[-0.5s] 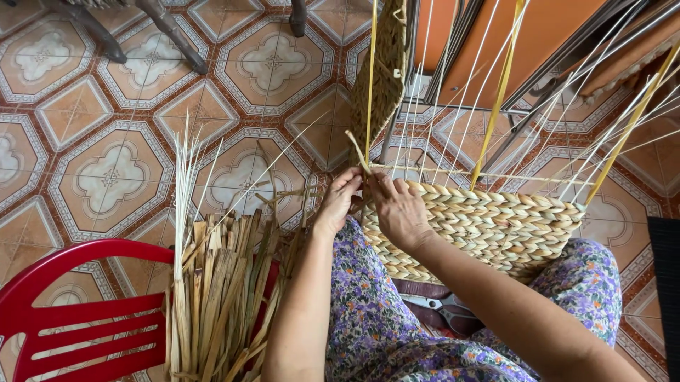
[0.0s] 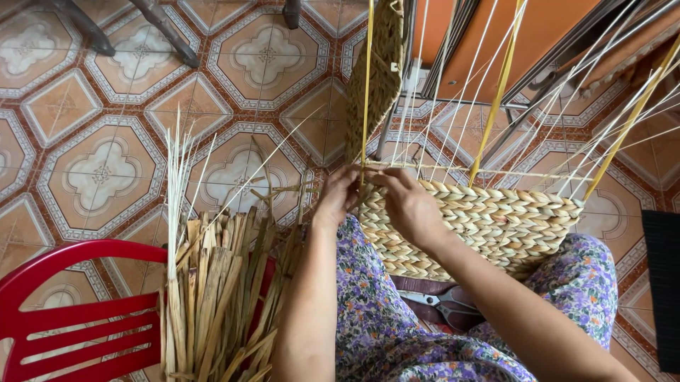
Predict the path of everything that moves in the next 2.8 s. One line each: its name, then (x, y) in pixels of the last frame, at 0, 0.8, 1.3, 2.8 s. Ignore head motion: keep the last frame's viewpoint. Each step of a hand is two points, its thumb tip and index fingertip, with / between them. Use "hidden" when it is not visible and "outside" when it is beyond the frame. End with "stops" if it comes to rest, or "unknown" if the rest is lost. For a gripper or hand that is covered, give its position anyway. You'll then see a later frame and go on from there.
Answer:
dried straw weaving strand: (364, 177) (363, 201) (347, 189) (355, 164)
left hand: (356, 171)/(361, 171) (365, 219)/(364, 220) (363, 194)/(364, 195) (362, 166)/(374, 172)
right hand: (389, 195)/(379, 178) (365, 174)/(359, 162) (356, 183)/(372, 178) (385, 189)/(390, 186)

